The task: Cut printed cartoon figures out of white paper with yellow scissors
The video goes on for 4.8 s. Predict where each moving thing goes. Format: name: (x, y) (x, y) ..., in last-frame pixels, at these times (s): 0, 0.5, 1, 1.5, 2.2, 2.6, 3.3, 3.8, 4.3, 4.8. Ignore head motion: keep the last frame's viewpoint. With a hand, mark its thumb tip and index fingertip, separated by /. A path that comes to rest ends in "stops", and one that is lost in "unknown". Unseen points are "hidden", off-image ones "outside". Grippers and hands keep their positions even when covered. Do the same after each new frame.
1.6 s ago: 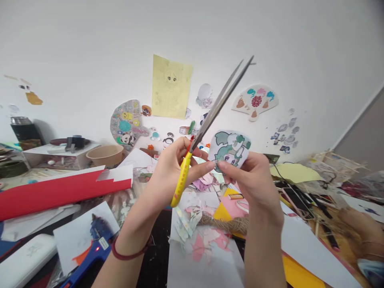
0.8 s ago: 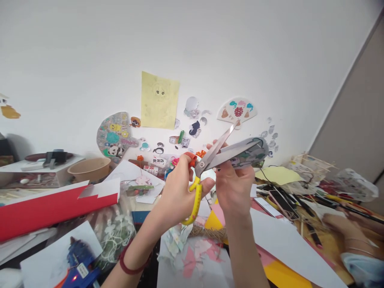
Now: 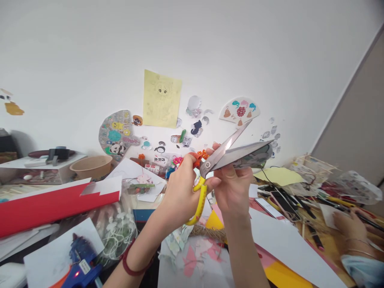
yellow and red handled scissors: (206, 166) (205, 165) (203, 169) (207, 173) (210, 176) (210, 176) (209, 174) (208, 173) (207, 169) (207, 168)
green cartoon figure paper cutout: (251, 155) (248, 155) (254, 153) (268, 153) (272, 155) (273, 155) (270, 152) (266, 156) (262, 156) (262, 158)
left hand: (216, 176)/(200, 171) (210, 174)/(199, 168) (203, 178)/(191, 168) (207, 182)/(192, 170) (216, 189)/(192, 174) (211, 187)/(191, 177) (207, 183)/(190, 177) (206, 183)/(189, 179) (205, 177)/(190, 180) (206, 176)/(189, 177)
right hand: (221, 158)/(220, 148) (222, 160)/(225, 153) (229, 166)/(232, 162) (229, 174)/(238, 182) (236, 176)/(245, 183) (237, 175)/(247, 179) (242, 170)/(248, 170) (241, 166)/(248, 168) (233, 160)/(237, 157) (231, 160)/(240, 161)

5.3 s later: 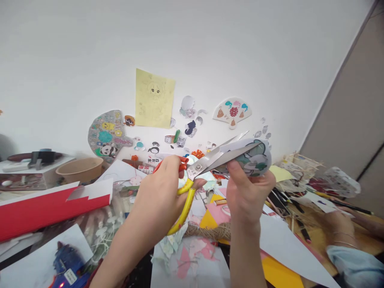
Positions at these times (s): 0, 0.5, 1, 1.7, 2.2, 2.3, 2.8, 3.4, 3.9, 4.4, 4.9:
yellow and red handled scissors: (197, 168) (197, 168) (197, 168) (198, 168) (196, 167) (195, 166) (190, 161) (189, 160) (164, 149) (174, 158) (163, 151)
green cartoon figure paper cutout: (249, 157) (249, 160) (250, 161) (249, 163) (237, 161) (234, 159) (219, 152) (219, 152) (207, 160) (182, 209) (141, 241)
left hand: (197, 176)/(180, 177) (196, 177)/(180, 178) (195, 176)/(179, 181) (196, 177)/(179, 183) (198, 179)/(177, 187) (199, 179)/(175, 188) (195, 173)/(181, 180) (195, 170)/(182, 176) (185, 157)/(172, 162) (192, 169)/(177, 168) (169, 165)/(161, 163)
right hand: (228, 160)/(232, 158) (227, 160)/(232, 159) (224, 160)/(229, 164) (224, 157)/(229, 167) (218, 155)/(222, 167) (217, 154)/(220, 165) (208, 151)/(209, 154) (206, 153)/(208, 154) (203, 159)/(205, 163) (192, 173)/(193, 172) (167, 223)/(172, 221)

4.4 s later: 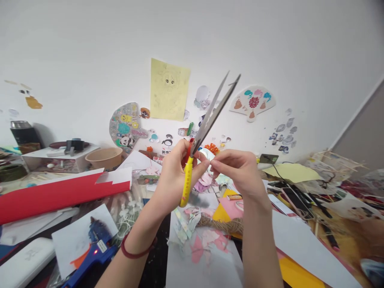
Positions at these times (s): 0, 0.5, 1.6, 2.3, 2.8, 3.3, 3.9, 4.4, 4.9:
yellow and red handled scissors: (193, 149) (180, 143) (159, 143) (154, 135) (151, 130) (161, 135) (172, 143) (180, 146) (178, 142)
green cartoon figure paper cutout: (202, 201) (159, 226) hidden (174, 161) (190, 147) (184, 152) (178, 161) (204, 167) (191, 155)
left hand: (212, 162)/(196, 159) (186, 157)/(178, 154) (166, 156)/(156, 157) (172, 152)/(157, 150) (168, 133)/(161, 146) (180, 150)/(166, 150) (180, 150)/(171, 150) (198, 158)/(187, 156) (195, 152)/(179, 150)
right hand: (212, 165)/(212, 165) (183, 212)/(188, 211) (165, 202)/(164, 209) (193, 162)/(194, 159) (201, 159)/(192, 158) (202, 158)/(189, 152) (185, 164)/(187, 165) (193, 158)/(192, 169) (198, 158)/(192, 154)

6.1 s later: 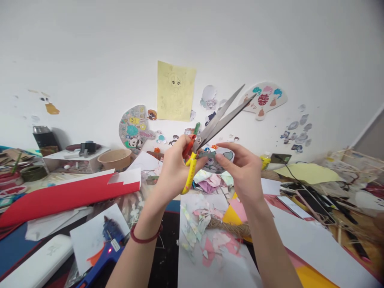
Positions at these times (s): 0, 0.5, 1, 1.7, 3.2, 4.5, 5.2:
yellow and red handled scissors: (197, 143) (191, 143) (214, 150) (222, 154) (220, 156) (224, 156) (224, 156)
green cartoon figure paper cutout: (216, 159) (225, 150) (259, 145) (261, 150) (263, 149) (268, 151) (268, 151)
left hand: (210, 158)/(193, 155) (214, 154)/(196, 154) (217, 168)/(206, 152) (225, 167)/(214, 157) (223, 175)/(209, 158) (225, 171)/(212, 167) (223, 170)/(211, 167)
right hand: (216, 155)/(218, 145) (219, 154)/(220, 152) (244, 145)/(248, 145) (242, 147)/(244, 140) (245, 151)/(248, 146) (246, 150)/(250, 146) (246, 150)/(251, 145)

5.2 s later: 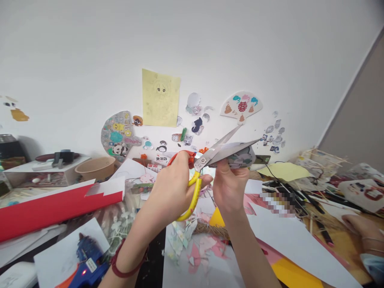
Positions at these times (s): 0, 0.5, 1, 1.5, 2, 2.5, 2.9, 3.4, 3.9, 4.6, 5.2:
yellow and red handled scissors: (202, 161) (166, 143) (162, 170) (172, 245) (184, 173) (189, 160) (190, 160) (191, 160) (191, 160) (191, 160) (194, 161)
green cartoon figure paper cutout: (235, 155) (233, 146) (264, 145) (269, 192) (220, 153) (214, 143) (210, 147) (211, 148) (211, 147) (212, 148) (216, 146)
left hand: (201, 174)/(190, 172) (178, 148)/(165, 154) (172, 171)/(154, 181) (192, 266)/(176, 247) (188, 180)/(176, 175) (192, 164)/(184, 161) (190, 165)/(184, 162) (194, 165)/(184, 163) (193, 164)/(184, 164) (193, 163)/(184, 164) (197, 166)/(185, 163)
right hand: (218, 155)/(222, 150) (236, 143)/(228, 144) (260, 151)/(253, 153) (260, 198)/(251, 192) (207, 155)/(206, 155) (206, 145)/(205, 144) (200, 151)/(201, 149) (200, 153)/(202, 151) (200, 153)/(202, 153) (200, 153)/(202, 153) (207, 152)/(210, 145)

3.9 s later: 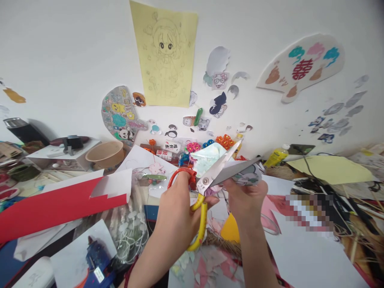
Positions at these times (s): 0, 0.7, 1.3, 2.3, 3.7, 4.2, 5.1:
yellow and red handled scissors: (205, 182) (205, 184) (209, 191) (210, 193) (214, 201) (212, 202) (211, 204)
green cartoon figure paper cutout: (242, 172) (244, 173) (254, 174) (259, 178) (271, 188) (273, 192) (273, 191)
left hand: (207, 191)/(194, 187) (208, 192)/(193, 188) (213, 201)/(194, 193) (211, 204)/(199, 192) (209, 214)/(198, 204) (196, 215)/(194, 206) (199, 215)/(192, 208)
right hand: (220, 178)/(223, 178) (221, 179)/(223, 178) (234, 180)/(241, 172) (236, 183)/(245, 176) (242, 192)/(252, 190) (243, 196)/(261, 188) (249, 205)/(257, 215)

